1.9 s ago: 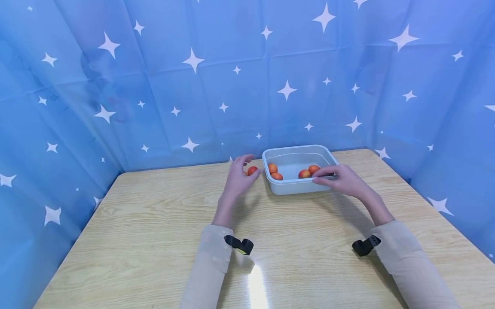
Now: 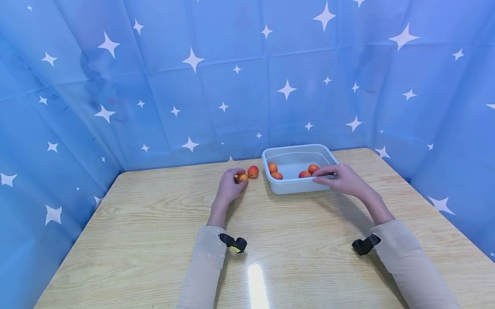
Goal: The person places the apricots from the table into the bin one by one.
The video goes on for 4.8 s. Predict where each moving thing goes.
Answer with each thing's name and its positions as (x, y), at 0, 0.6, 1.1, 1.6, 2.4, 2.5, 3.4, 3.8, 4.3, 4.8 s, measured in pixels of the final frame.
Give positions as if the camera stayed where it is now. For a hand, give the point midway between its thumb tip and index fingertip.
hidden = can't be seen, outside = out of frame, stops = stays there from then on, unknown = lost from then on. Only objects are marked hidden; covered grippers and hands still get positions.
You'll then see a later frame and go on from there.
yellow-orange apricot: (242, 178) (242, 173) (244, 166) (250, 156) (275, 159) (277, 160) (301, 177) stops
left hand: (251, 177) (251, 171) (253, 163) (259, 154) (284, 157) (287, 158) (296, 160) (290, 155) (276, 154) (265, 161)

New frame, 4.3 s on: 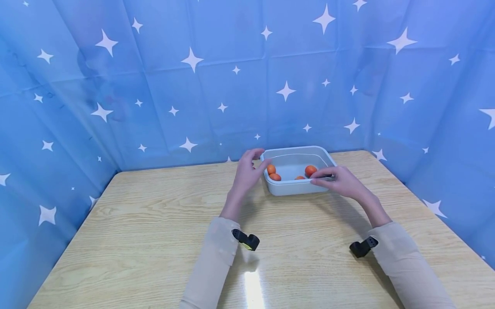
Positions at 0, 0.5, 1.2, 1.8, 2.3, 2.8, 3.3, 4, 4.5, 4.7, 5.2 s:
red-orange apricot: (251, 173) (251, 173) (251, 172) (250, 174) (250, 171) (254, 163) (260, 155) (273, 154) (286, 161) (289, 165) (288, 167)
left hand: (275, 155) (263, 162) (261, 169) (259, 172) (259, 168) (263, 160) (270, 153) (283, 153) (297, 160) (300, 163) (303, 166)

